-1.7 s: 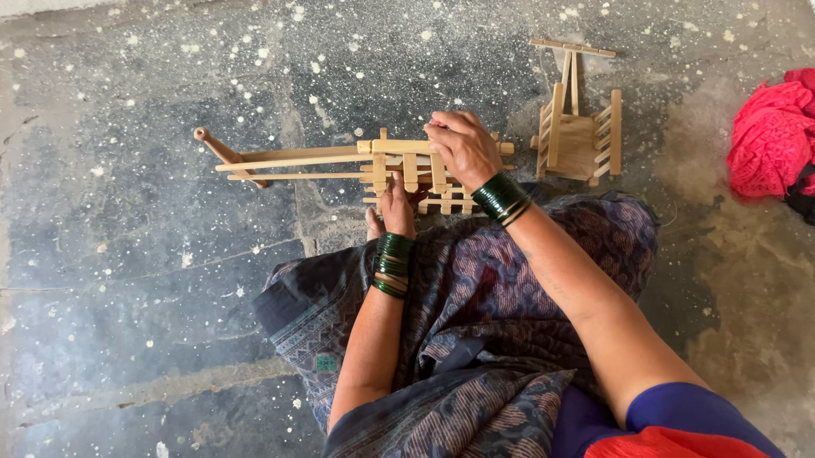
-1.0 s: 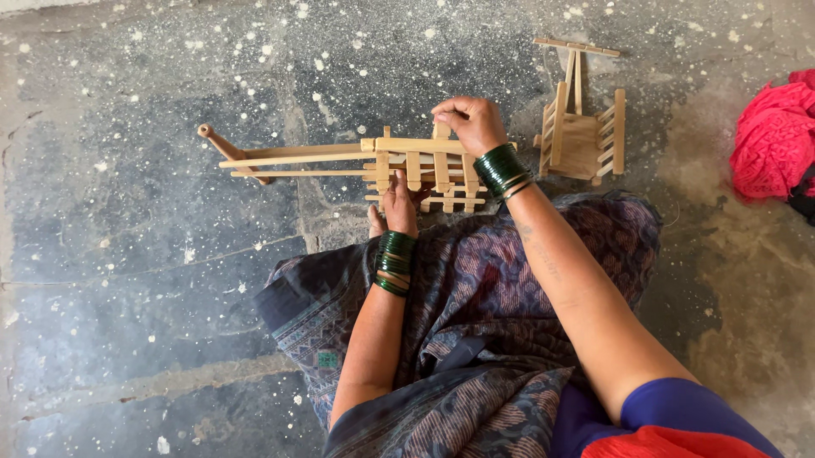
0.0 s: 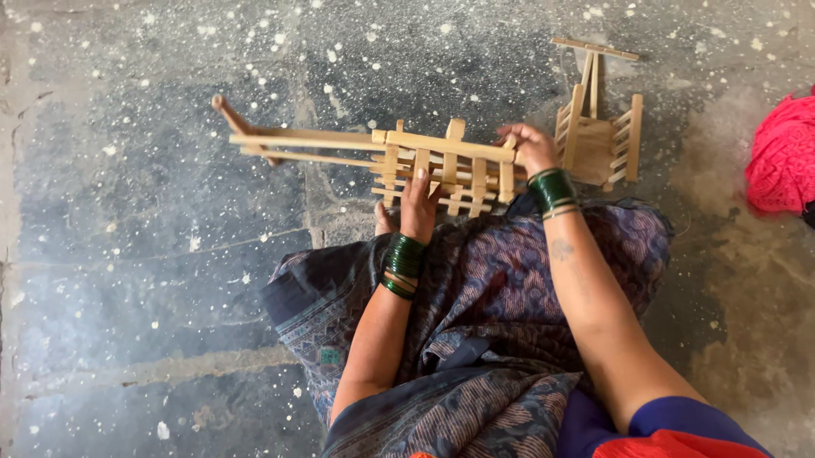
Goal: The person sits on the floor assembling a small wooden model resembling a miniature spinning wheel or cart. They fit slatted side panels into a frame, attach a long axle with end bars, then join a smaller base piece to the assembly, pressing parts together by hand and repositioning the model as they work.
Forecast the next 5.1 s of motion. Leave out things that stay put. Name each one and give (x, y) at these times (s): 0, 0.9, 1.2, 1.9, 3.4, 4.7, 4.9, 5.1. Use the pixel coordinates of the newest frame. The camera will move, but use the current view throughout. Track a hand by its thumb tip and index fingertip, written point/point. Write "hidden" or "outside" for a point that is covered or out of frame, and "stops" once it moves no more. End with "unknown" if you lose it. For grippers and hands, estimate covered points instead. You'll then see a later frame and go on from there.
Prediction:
large wooden model cart: (427, 163) (436, 149) (425, 144) (405, 151) (443, 132) (440, 144) stops
small piece of sandpaper: hidden hidden hidden hidden (506, 159) (502, 169) (500, 180) hidden
left hand: (417, 169)/(420, 162) (439, 180)/(442, 162) (417, 166)/(416, 160) (386, 180)/(351, 161) (406, 146)/(401, 134) (394, 153)/(392, 157) (402, 168)/(383, 162) (414, 176)/(363, 151)
right hand: (507, 133)/(498, 132) (498, 200)/(494, 197) (480, 196)/(472, 190) (460, 197)/(454, 197) (503, 150)/(496, 134) (502, 169)/(491, 156) (503, 177)/(491, 164) (504, 159)/(499, 151)

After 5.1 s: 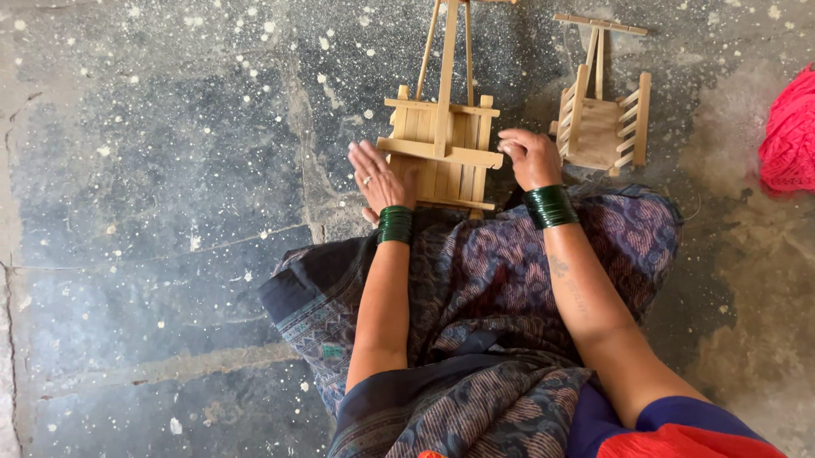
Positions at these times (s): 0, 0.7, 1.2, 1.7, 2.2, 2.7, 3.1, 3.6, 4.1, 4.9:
small piece of sandpaper: hidden hidden hidden hidden hidden (485, 156) (469, 155) hidden hidden hidden
left hand: (414, 166)/(361, 142) (447, 171)/(409, 136) (446, 175)/(412, 140) (447, 172)/(410, 137) (447, 170)/(410, 134) (432, 163)/(411, 129) (406, 161)/(392, 131) (386, 174)/(371, 142) (377, 151)/(377, 143) (371, 151)/(385, 145)
right hand: (506, 145)/(500, 137) (442, 139)/(439, 140) (441, 87)/(440, 86) (445, 147)/(443, 146) (440, 126)/(439, 131) (485, 151)/(481, 154) (466, 151)/(468, 155) (450, 168)/(449, 171) (437, 176)/(428, 179) (467, 184)/(457, 190)

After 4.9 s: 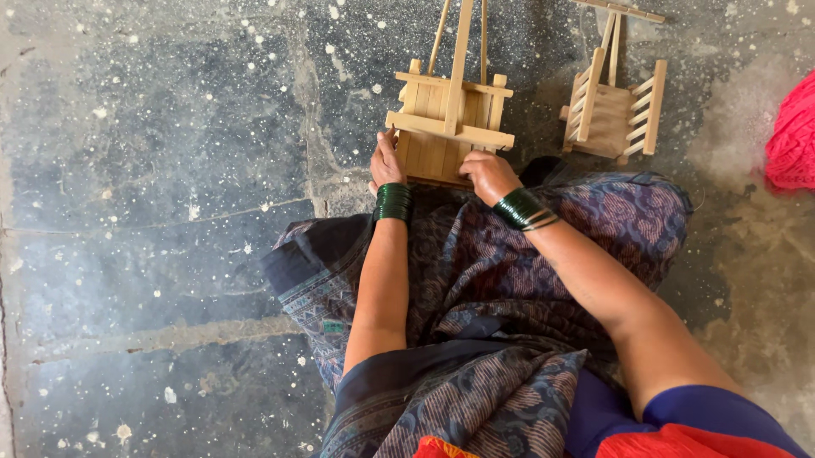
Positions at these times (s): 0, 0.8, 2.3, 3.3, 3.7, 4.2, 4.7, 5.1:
small piece of sandpaper: hidden hidden hidden (496, 131) (459, 121) hidden hidden hidden
left hand: (377, 128)/(390, 123) (374, 124)/(392, 119) (372, 126)/(392, 123) (376, 127)/(391, 125) (380, 129)/(391, 127) (384, 131)/(391, 126) (388, 131)/(394, 126) (397, 134)/(397, 127)
right hand: (471, 167)/(461, 173) (422, 153)/(417, 161) (467, 178)/(457, 184) (497, 124)/(492, 124) (459, 117)/(454, 116) (463, 99)/(460, 108) (407, 106)/(400, 112) (421, 108)/(411, 115)

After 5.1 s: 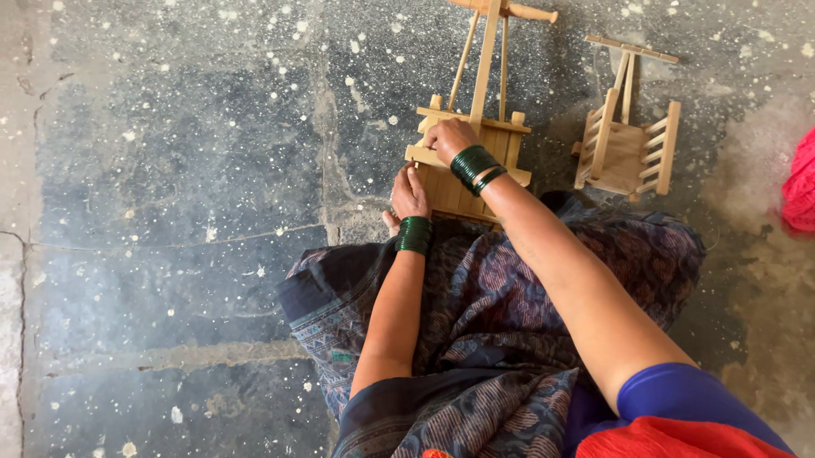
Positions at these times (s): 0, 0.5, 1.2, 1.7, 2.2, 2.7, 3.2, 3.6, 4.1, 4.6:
right hand: (434, 138)/(424, 144) (434, 115)/(436, 121) (441, 126)/(437, 126) (474, 107)/(469, 115) (465, 118)/(461, 129) (468, 147)/(464, 152) (516, 112)/(510, 119) (510, 114)/(503, 120) (503, 114)/(499, 119) (483, 125)/(479, 129)

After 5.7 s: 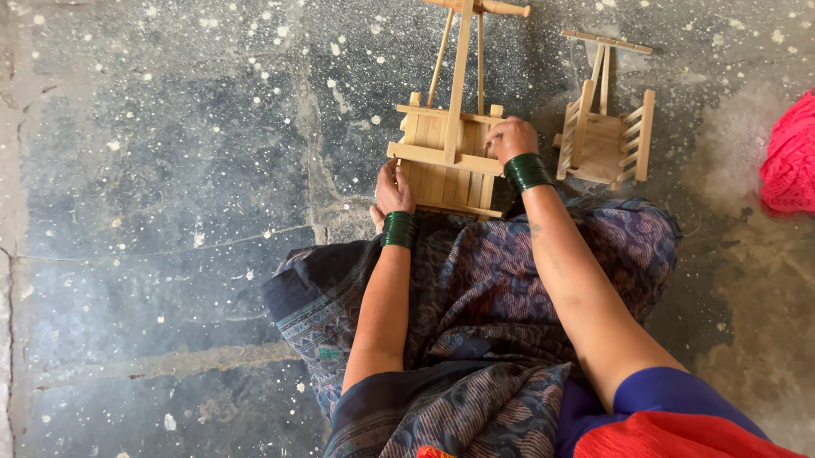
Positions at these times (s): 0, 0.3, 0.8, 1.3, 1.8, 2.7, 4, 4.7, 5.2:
large wooden model cart: (450, 144) (450, 145) (450, 143) (450, 142) (451, 143) (452, 143) (457, 124) (440, 119) (434, 122)
small piece of sandpaper: hidden hidden hidden (462, 147) (461, 149) (514, 138) (475, 116) (507, 97) (478, 118)
left hand: (396, 161)/(394, 151) (396, 160)/(393, 150) (398, 161)/(395, 150) (398, 160)/(396, 150) (398, 160)/(395, 150) (407, 165)/(399, 158) (419, 152)/(426, 142) (426, 170)/(412, 147) (413, 171)/(402, 148)
right hand: (488, 132)/(483, 135) (482, 139)/(475, 141) (466, 147)/(460, 148) (459, 143)/(452, 142) (462, 136)/(457, 142) (511, 130)/(505, 129) (478, 112)/(474, 109) (509, 92)/(505, 91) (482, 110)/(480, 109)

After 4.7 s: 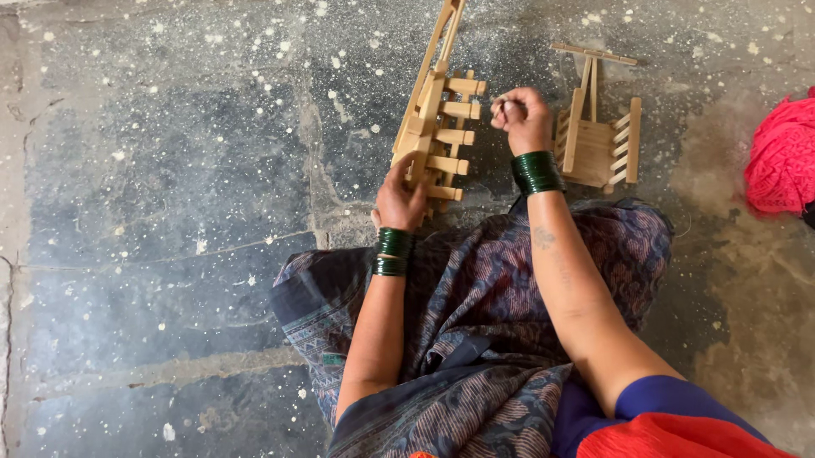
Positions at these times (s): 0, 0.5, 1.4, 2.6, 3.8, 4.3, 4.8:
large wooden model cart: (437, 127) (432, 130) (454, 148) (445, 157) stops
small piece of sandpaper: (500, 106) (473, 126) (487, 167) (422, 131) stops
left hand: (424, 176)/(410, 154) (411, 177)/(401, 155) (399, 178)/(365, 150) (388, 177)/(372, 162) (391, 179)/(375, 166) stops
right hand: (503, 101)/(499, 100) (477, 118)/(476, 117) (493, 163)/(488, 161) (433, 121)/(417, 124) (425, 120)/(419, 125) stops

